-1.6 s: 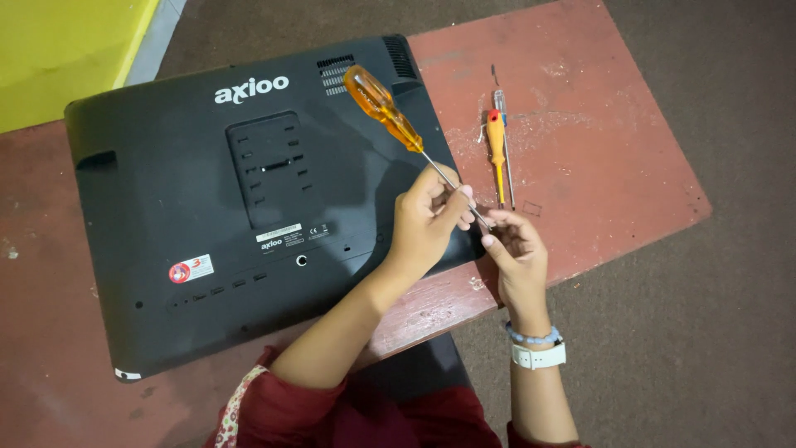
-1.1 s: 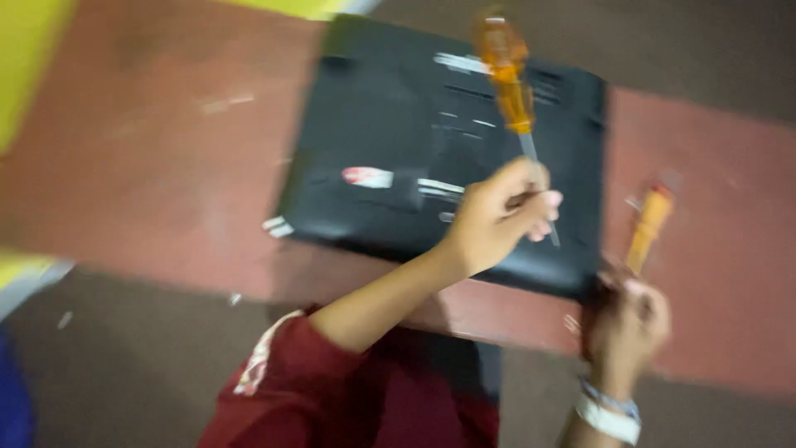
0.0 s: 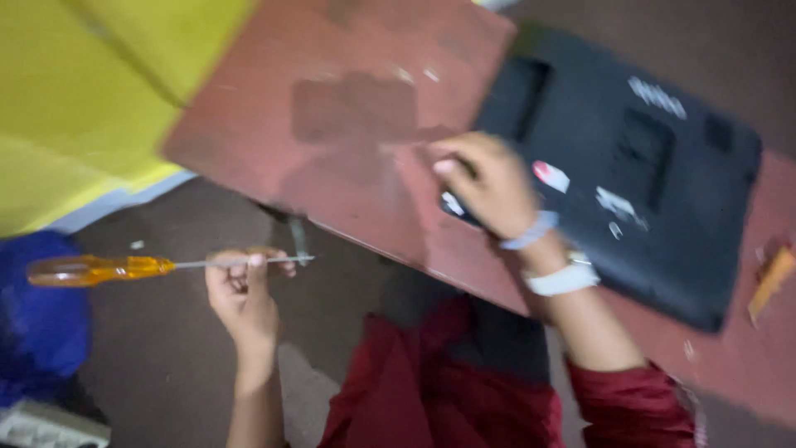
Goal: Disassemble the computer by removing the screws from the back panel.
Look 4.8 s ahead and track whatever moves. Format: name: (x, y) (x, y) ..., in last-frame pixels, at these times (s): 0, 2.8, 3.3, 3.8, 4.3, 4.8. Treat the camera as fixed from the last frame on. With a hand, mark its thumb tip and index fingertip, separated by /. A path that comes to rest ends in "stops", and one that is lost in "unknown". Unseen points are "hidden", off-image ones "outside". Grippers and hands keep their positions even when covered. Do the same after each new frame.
large screwdriver with translucent orange handle: (155, 266) (274, 151) (369, 140) (362, 123) (319, 176) (346, 150)
left hand: (253, 257)/(248, 264) (328, 186)/(324, 181) (341, 178)/(340, 193) (344, 177)/(334, 189) (342, 190)/(340, 181) (361, 173)/(333, 186)

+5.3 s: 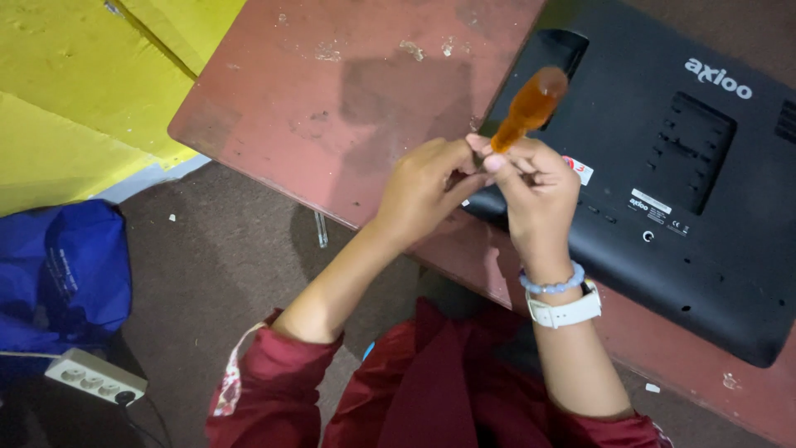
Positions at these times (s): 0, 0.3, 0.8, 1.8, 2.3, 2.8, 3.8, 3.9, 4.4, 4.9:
large screwdriver with translucent orange handle: (510, 132) (509, 126) (504, 130) (414, 115) (325, 100) (106, 73) (161, 167) (254, 145) (432, 45) (713, 36)
black Axioo all-in-one computer: (659, 174) (659, 174) (659, 174) (659, 174) (659, 174) (659, 174) (659, 174) (659, 174) (590, 186) (578, 174)
left hand: (486, 178)/(470, 171) (481, 183)/(479, 170) (477, 181)/(469, 181) (470, 178)/(448, 182) (444, 155)/(427, 168) (236, 82)/(241, 103) (272, 155)/(281, 169) (364, 148)/(370, 157) (467, 104)/(486, 140) (758, 151)/(748, 157)
right hand: (481, 156)/(480, 144) (494, 149)/(479, 156) (485, 158)/(475, 141) (525, 153)/(511, 138) (437, 188)/(445, 176) (327, 104)/(332, 102) (627, 246)/(629, 230) (690, 269)/(707, 252) (675, 274)/(722, 251) outside

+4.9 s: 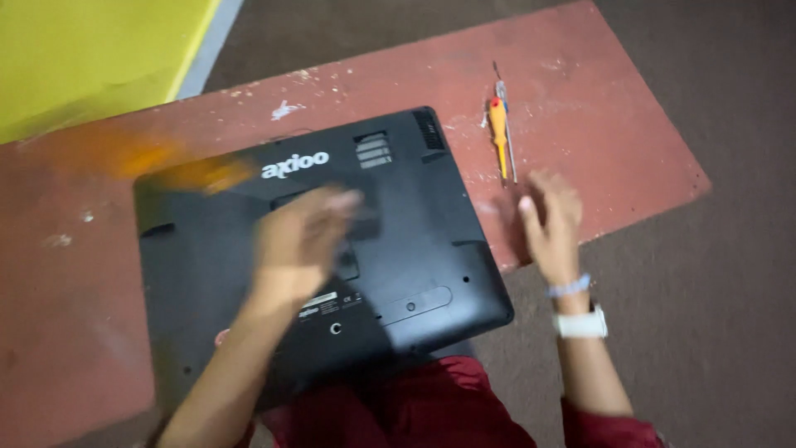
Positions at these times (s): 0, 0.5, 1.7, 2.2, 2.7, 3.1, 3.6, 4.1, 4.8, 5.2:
large screwdriver with translucent orange handle: (218, 174) (464, 111) (488, 121) (491, 133) (506, 134) (505, 121) (512, 121) (504, 124) (492, 120) (479, 112)
left hand: (339, 208)/(347, 208) (477, 162)/(455, 179) (475, 173)/(459, 183) (481, 176)/(477, 169) (482, 173)/(464, 174) (469, 173)/(467, 174) (466, 173)/(460, 173) (468, 173)/(463, 175) (470, 169)/(455, 171) (467, 166)/(451, 169)
right hand: (521, 202)/(527, 176) (520, 184)/(536, 162) (494, 86)/(475, 84) (533, 41)/(541, 96) (495, 143)/(494, 133) (484, 139)/(476, 144) (480, 137)/(473, 124) (478, 142)/(480, 136) (495, 146)/(494, 132) (452, 194)/(461, 184)

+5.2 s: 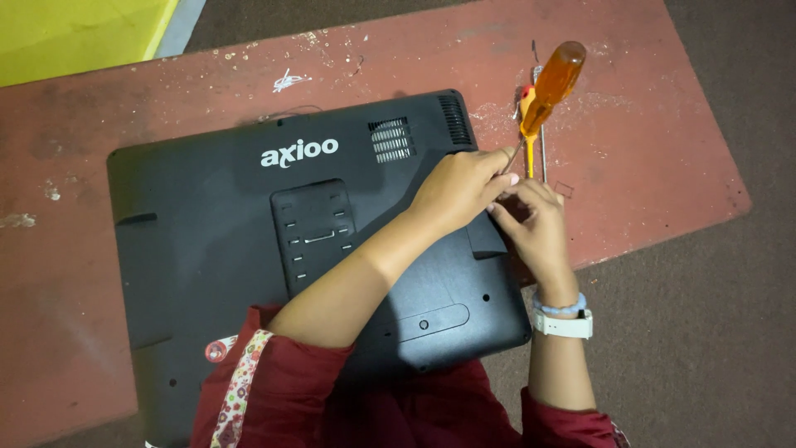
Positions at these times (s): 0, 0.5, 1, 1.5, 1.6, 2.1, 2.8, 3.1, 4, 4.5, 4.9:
large screwdriver with translucent orange handle: (535, 118) (318, 54) outside outside outside outside outside outside outside outside outside
left hand: (511, 181)/(491, 181) (381, 152)/(377, 153) outside outside outside outside (35, 299)/(40, 305) (31, 303)/(36, 301) (21, 308)/(23, 312) (20, 291)/(8, 304) (32, 291)/(22, 296)
right hand: (485, 206)/(497, 196) (453, 198)/(453, 196) outside outside outside (75, 269)/(44, 236) (106, 250)/(79, 215) (101, 251)/(77, 216) outside outside outside

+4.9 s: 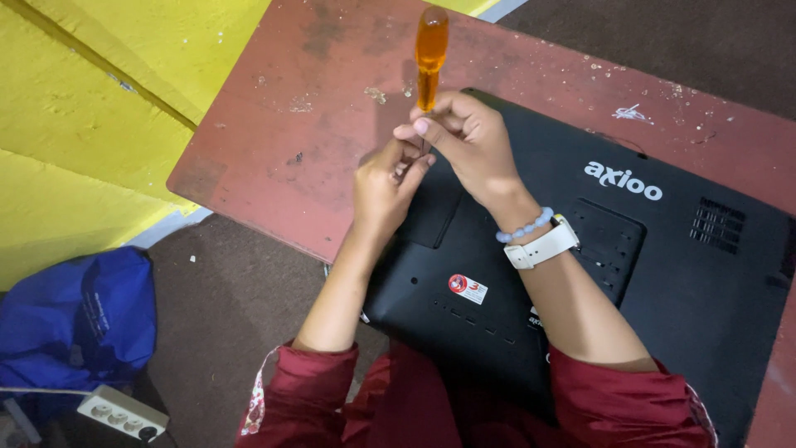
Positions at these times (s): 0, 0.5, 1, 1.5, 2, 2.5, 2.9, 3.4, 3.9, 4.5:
large screwdriver with translucent orange handle: (427, 93) (428, 96) (416, 103) (429, 93) (449, 81) (490, 62) (513, 52) (661, 44) outside outside
black Axioo all-in-one computer: (585, 271) (585, 271) (585, 271) (585, 271) (585, 271) (585, 271) (585, 271) (585, 271) (562, 265) (466, 303)
left hand: (432, 157)/(421, 155) (435, 160)/(420, 162) (436, 164)/(419, 167) (434, 167)/(416, 167) (419, 194)/(419, 167) (334, 169)/(334, 170) (298, 161)/(297, 153) (296, 166)/(294, 154) (459, 232)/(433, 182) (456, 302)/(436, 265)
right hand: (412, 123)/(408, 115) (411, 124)/(406, 119) (410, 131)/(410, 115) (404, 142)/(403, 139) (426, 123)/(431, 137) (452, 97)/(444, 122) (474, 84)/(464, 110) (606, 78)/(596, 92) outside outside

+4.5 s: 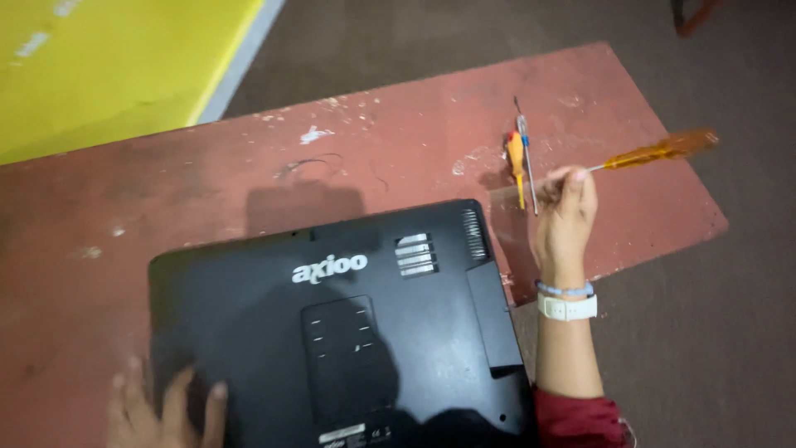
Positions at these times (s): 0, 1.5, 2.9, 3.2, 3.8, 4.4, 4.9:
large screwdriver with translucent orange handle: (609, 164) (503, 109) (523, 96) (509, 117) (490, 106) (495, 100) (496, 115)
left hand: (230, 381)/(189, 367) (449, 150)/(458, 154) (523, 38)/(509, 42) (507, 70)/(499, 67) (505, 86)/(512, 55) (467, 109)/(477, 107) (487, 129)/(477, 120)
right hand: (577, 175)/(552, 184) (471, 122)/(465, 138) (491, 147)/(483, 144) (470, 171)/(465, 170) (471, 143)/(468, 144) (472, 141)/(467, 142) (468, 150)/(465, 143)

